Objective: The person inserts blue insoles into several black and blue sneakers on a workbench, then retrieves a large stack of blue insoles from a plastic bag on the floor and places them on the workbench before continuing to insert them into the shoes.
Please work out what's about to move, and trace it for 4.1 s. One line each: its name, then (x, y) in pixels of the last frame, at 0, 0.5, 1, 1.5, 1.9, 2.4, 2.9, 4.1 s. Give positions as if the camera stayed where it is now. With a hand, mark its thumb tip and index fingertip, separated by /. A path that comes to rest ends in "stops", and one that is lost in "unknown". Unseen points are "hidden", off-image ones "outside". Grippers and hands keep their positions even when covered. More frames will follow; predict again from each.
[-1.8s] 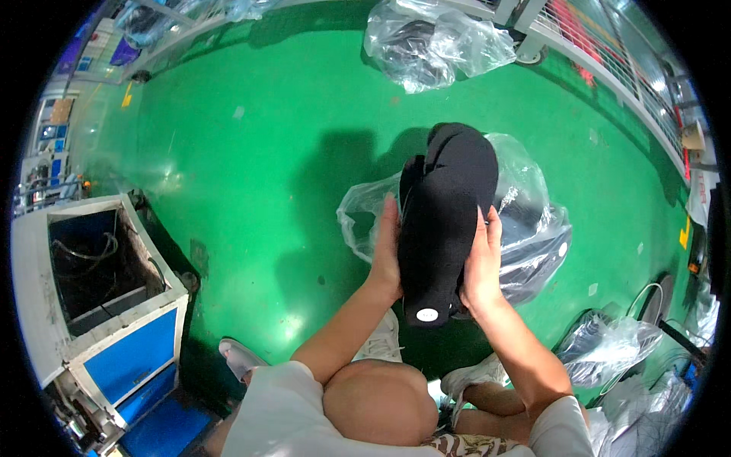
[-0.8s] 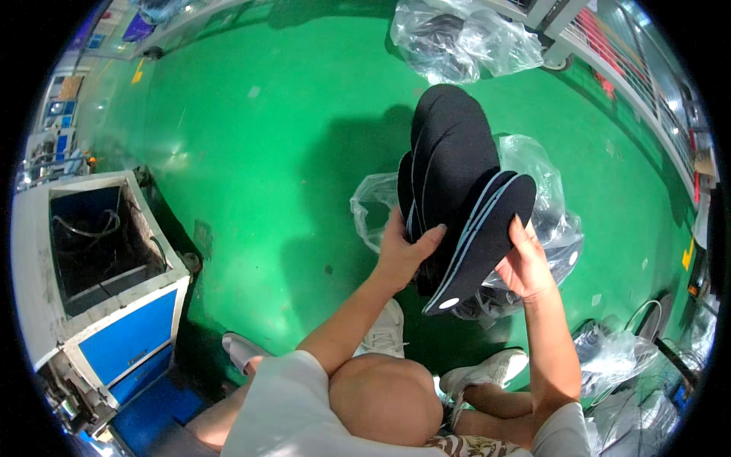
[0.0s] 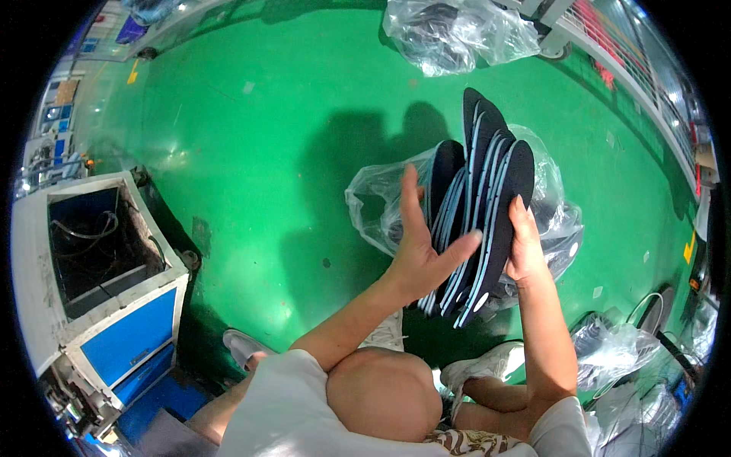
stack of black and blue insoles: (475, 211) (372, 182) (317, 233) (366, 205) (371, 210) (349, 243) (348, 233) (390, 206)
left hand: (476, 244)/(423, 173) (354, 203)/(365, 171) (266, 211)/(300, 187) (348, 214)/(352, 192) (357, 234)/(356, 201) (306, 216)/(324, 212) (311, 215)/(337, 203) (384, 254)/(372, 212)
right hand: (506, 199)/(496, 182) (473, 158)/(446, 138) (463, 229)/(461, 225) (479, 209)/(477, 179) (423, 248)/(424, 236) (459, 286)/(455, 279) (485, 255)/(480, 243) (411, 277)/(445, 211)

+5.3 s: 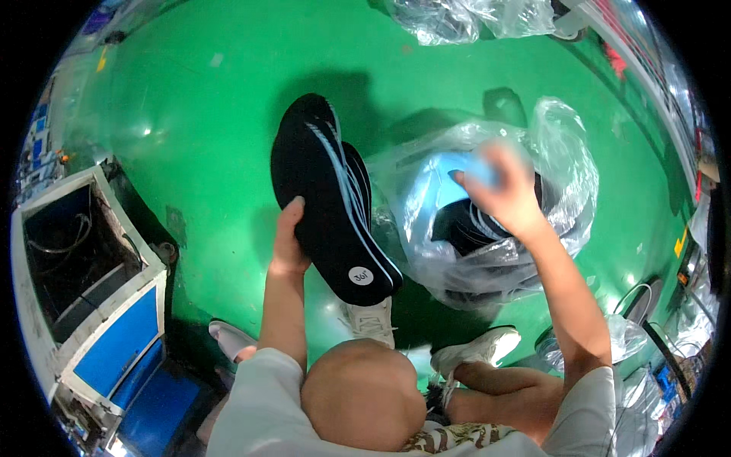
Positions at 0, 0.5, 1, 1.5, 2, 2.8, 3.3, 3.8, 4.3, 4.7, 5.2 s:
stack of black and blue insoles: (331, 200) (350, 170) (401, 204) (367, 191) (387, 206) (390, 208) (393, 224) (384, 224) (380, 228) (348, 220) (334, 214)
stack of black and blue insoles: hidden hidden hidden hidden (497, 265) (488, 286) (466, 301) (454, 303) (446, 312) (447, 310) (435, 306)
left hand: (295, 201)/(316, 182) (377, 220)/(323, 174) (373, 211)/(365, 180) (358, 240)/(348, 185) (363, 242)/(368, 192) (363, 243)/(377, 199) (363, 255)/(375, 206) (348, 248)/(368, 206) (344, 246)/(360, 209) (306, 232)/(333, 188) (287, 221)/(314, 169)
right hand: (467, 174)/(477, 160) (525, 210)/(501, 149) (439, 202)/(469, 162) (494, 237)/(495, 213) (502, 230)/(500, 195) (509, 312)/(521, 268) (480, 331)/(486, 294) (462, 328)/(453, 322) (445, 363)/(439, 328) (456, 354)/(442, 340) (440, 347)/(426, 336)

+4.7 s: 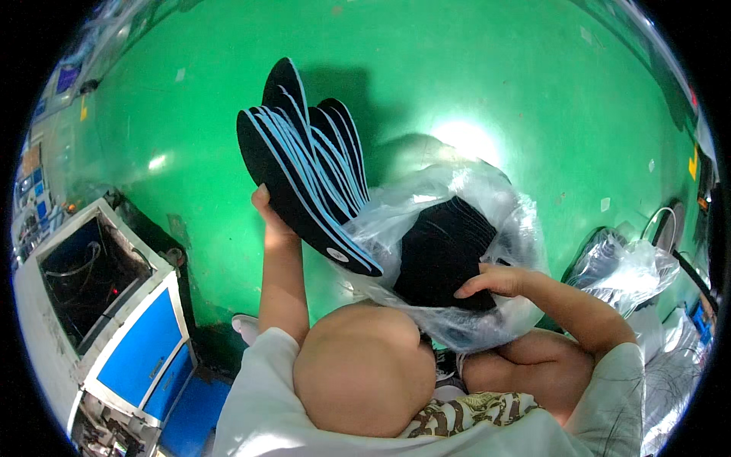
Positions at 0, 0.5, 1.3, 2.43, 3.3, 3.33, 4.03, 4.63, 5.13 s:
stack of black and blue insoles: (306, 169) (290, 165) (196, 159) hidden hidden hidden outside outside outside
stack of black and blue insoles: (445, 254) (429, 250) (634, 190) hidden outside outside outside outside outside
left hand: (261, 185)/(291, 146) (239, 177)/(269, 132) (149, 161)/(164, 122) unknown
right hand: (458, 298)/(446, 288) (437, 290)/(424, 284) (636, 294)/(622, 223) unknown

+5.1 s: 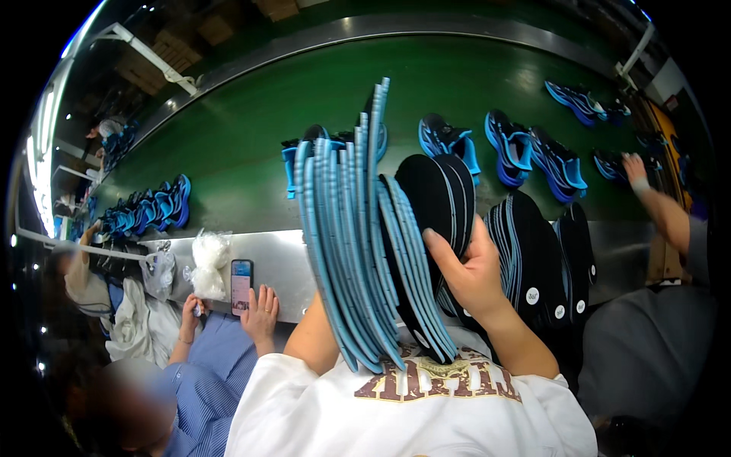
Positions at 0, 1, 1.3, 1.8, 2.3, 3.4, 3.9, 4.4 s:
stack of black and blue insoles: (377, 240) (451, 260) (453, 260) (465, 270) (467, 270) (478, 266) (488, 262) (488, 262)
stack of black and blue insoles: (520, 263) (517, 256) (518, 257) (522, 253) (525, 252) (530, 254) (546, 242) (546, 242)
black and blue sneaker with tag: (302, 154) (302, 154) (302, 154) (302, 154) (302, 154) (302, 154) (280, 164) (356, 137)
black and blue sneaker: (332, 161) (332, 161) (332, 161) (332, 161) (332, 161) (332, 161) (332, 161) (391, 127)
left hand: (347, 217)/(357, 195) (445, 180)/(426, 172) (456, 197)/(456, 181) (456, 211)/(456, 196) (477, 212)/(457, 205) (485, 234)/(431, 214) (298, 200)/(293, 170) (394, 164)/(383, 147)
right hand: (432, 237)/(438, 215) (531, 223)/(532, 209) (534, 226)/(533, 210) (535, 215)/(536, 197) (538, 217)/(540, 200) (536, 227)/(539, 203) (535, 275)/(541, 252) (555, 273)/(572, 246)

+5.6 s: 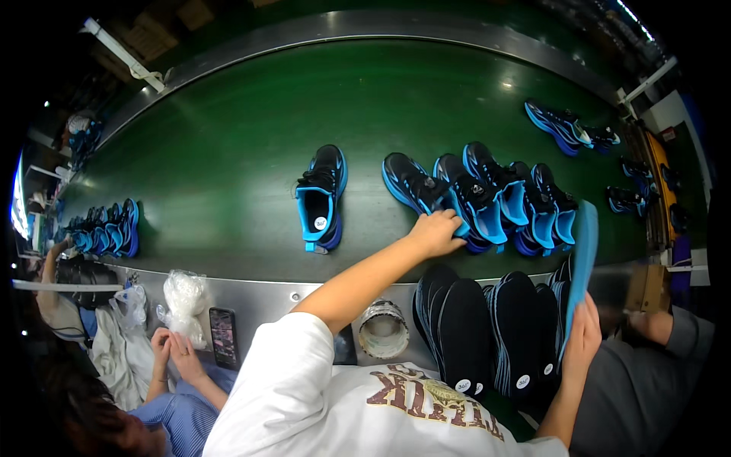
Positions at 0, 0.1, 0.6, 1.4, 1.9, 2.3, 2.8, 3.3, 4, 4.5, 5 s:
black and blue sneaker: (418, 192) (421, 190) (417, 209) (404, 204) (401, 205) (404, 206) (406, 205) (401, 204) (367, 185) (345, 187) (345, 187)
black and blue sneaker: (468, 201) (468, 201) (468, 201) (468, 201) (468, 201) (468, 201) (468, 201) (468, 201) (468, 201) (468, 201) (439, 206)
black and blue insole: (581, 274) (563, 272) (436, 228) (413, 213) (409, 212) (414, 214) (416, 216) (412, 219) (367, 181) (348, 191) (348, 191)
black and blue insole: hidden hidden hidden hidden hidden hidden hidden hidden (498, 333) (514, 335) (484, 220)
left hand: (458, 237)/(453, 220) (462, 229)/(458, 204) (417, 168)/(409, 179) (405, 174)/(394, 190) (399, 178)/(389, 189) (402, 182)/(394, 188) (398, 179)/(391, 168) (404, 207)/(399, 188) (342, 166)/(338, 154) (362, 156)/(356, 157) (440, 167)/(434, 172)
right hand: (578, 309)/(576, 297) (571, 284)/(568, 280) (436, 223)/(442, 226) (417, 221)/(419, 221) (411, 222)/(413, 222) (416, 225)/(418, 222) (421, 237)/(423, 234) (436, 262)/(433, 251) (474, 377)/(503, 352) (543, 374)/(554, 344) (520, 256)/(521, 253)

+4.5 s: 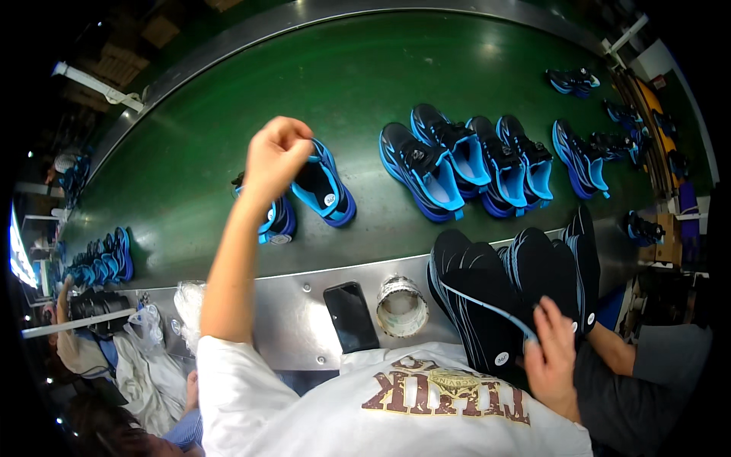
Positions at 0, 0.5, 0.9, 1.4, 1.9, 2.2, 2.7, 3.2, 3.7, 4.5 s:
black and blue sneaker: (420, 171) (404, 176) (393, 174) (393, 174) (389, 176) (389, 174) (399, 182) (392, 181) (395, 185) (350, 184)
black and blue insole: (493, 302) (445, 186) (408, 180) (404, 174) (398, 175) (399, 174) (410, 184) (407, 189) (414, 204) (354, 192)
left hand: (306, 148)/(301, 150) (395, 138)/(391, 144) (382, 141)/(382, 147) (382, 142)/(381, 152) (377, 148)/(369, 148) (375, 148)/(375, 152) (382, 151)/(378, 158) (383, 152)/(374, 141) (394, 191)/(389, 179) (327, 173)/(327, 163)
right hand: (530, 340)/(538, 308) (486, 219)/(487, 215) (429, 197)/(428, 194) (417, 195)/(418, 191) (409, 201)/(409, 198) (398, 193)/(398, 191) (424, 210)/(405, 198) (417, 216)/(423, 208) (450, 245)/(439, 235) (568, 289)/(583, 259)

